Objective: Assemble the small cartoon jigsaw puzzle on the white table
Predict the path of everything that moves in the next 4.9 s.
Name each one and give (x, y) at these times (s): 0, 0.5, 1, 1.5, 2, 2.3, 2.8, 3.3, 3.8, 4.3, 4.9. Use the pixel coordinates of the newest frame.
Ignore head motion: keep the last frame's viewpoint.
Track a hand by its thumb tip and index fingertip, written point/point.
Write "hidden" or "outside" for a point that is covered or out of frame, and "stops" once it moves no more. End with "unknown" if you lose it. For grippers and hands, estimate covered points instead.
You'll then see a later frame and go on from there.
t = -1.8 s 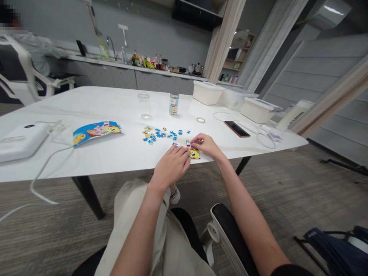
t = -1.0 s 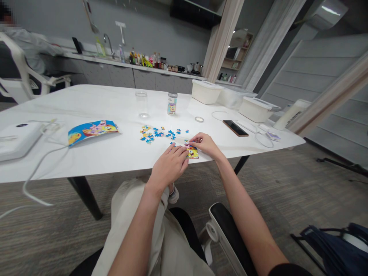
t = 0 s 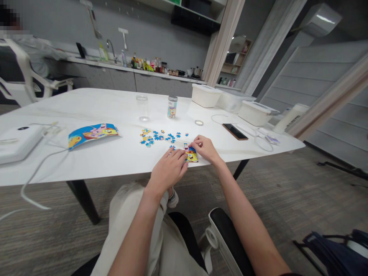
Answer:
right hand: (192, 143)/(188, 148) (194, 140)/(190, 138) (186, 136)/(186, 135) (178, 137)/(179, 136) (179, 138)/(178, 136) (188, 139)/(186, 139) (188, 142)/(186, 141) (189, 144)/(186, 144) (189, 144)/(187, 144) (187, 144)/(187, 143) (193, 136)/(191, 143)

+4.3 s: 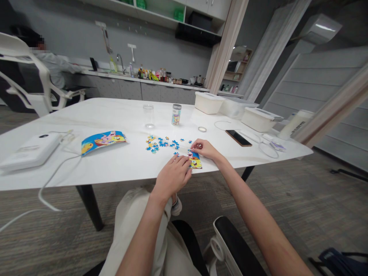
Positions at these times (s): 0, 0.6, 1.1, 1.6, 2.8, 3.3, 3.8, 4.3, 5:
left hand: (191, 169)/(193, 162) (192, 169)/(192, 163) (192, 169)/(193, 162) (196, 163)/(196, 156) stops
right hand: (191, 150)/(191, 149) (196, 142)/(194, 149) (195, 144)/(193, 147) (192, 152)/(191, 150) (195, 150)/(192, 150) (194, 147)/(194, 148) (194, 146)/(194, 147) (199, 146)/(194, 146) (196, 148)/(195, 149)

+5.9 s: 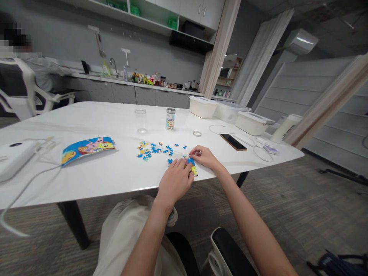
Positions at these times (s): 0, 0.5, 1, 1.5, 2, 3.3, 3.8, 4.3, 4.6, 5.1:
blue jigsaw piece: (177, 145) (176, 145) (177, 146) (187, 151) (187, 153) (187, 155) stops
right hand: (191, 156)/(190, 156) (178, 146)/(177, 145) (177, 148)/(177, 146) (187, 151)/(186, 150) (186, 153)/(186, 151) (187, 156)/(186, 154) (187, 156)/(186, 155) (187, 155)/(186, 156) (187, 156)/(186, 156) (189, 152)/(186, 153)

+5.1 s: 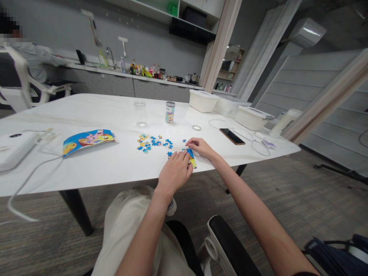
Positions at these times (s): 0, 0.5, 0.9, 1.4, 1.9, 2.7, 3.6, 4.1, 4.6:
blue jigsaw piece: (184, 140) (184, 140) (185, 142) (184, 143) (182, 141) (181, 151) stops
left hand: (191, 164)/(191, 157) (171, 157)/(174, 154) (179, 162)/(181, 163) (177, 160)/(179, 161) (177, 160)/(179, 161) (179, 162)/(180, 163) (179, 162)/(180, 163) (179, 163)/(181, 163) (184, 163)/(185, 162)
right hand: (188, 145)/(185, 147) (193, 142)/(187, 140) (187, 144)/(183, 144) (186, 145)/(182, 142) (183, 144)/(179, 141) (179, 151)/(181, 151) stops

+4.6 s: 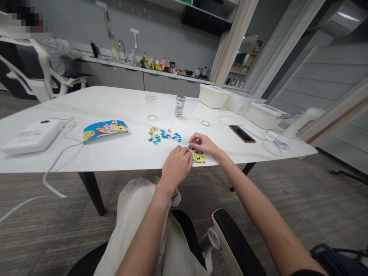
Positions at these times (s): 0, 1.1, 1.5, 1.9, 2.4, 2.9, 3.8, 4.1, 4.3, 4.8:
blue jigsaw piece: (190, 146) (203, 138) (203, 139) (203, 140) (202, 140) (202, 139) (188, 142) stops
right hand: (190, 145)/(190, 144) (206, 138)/(201, 138) (203, 141)/(201, 140) (204, 143)/(198, 141) (205, 141)/(200, 138) (201, 142)/(201, 141) (188, 141)/(185, 142) (187, 142)/(184, 143) (187, 142)/(184, 143) (188, 142)/(187, 141)

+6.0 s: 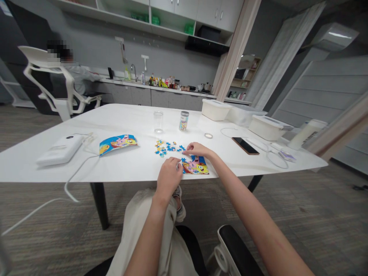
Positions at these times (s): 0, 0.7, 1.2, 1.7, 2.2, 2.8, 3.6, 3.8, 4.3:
blue jigsaw piece: (184, 152) (188, 153) (192, 154) stops
left hand: (178, 164)/(182, 162) (181, 165)/(185, 164) (185, 167)/(189, 166) (185, 168)/(189, 166) (185, 169)/(189, 166) stops
right hand: (182, 154)/(187, 152) (186, 154)/(187, 152) (192, 154)/(191, 154) (190, 154)/(190, 153) (190, 154)/(189, 154) (192, 151)/(189, 155) (192, 154)/(190, 159) stops

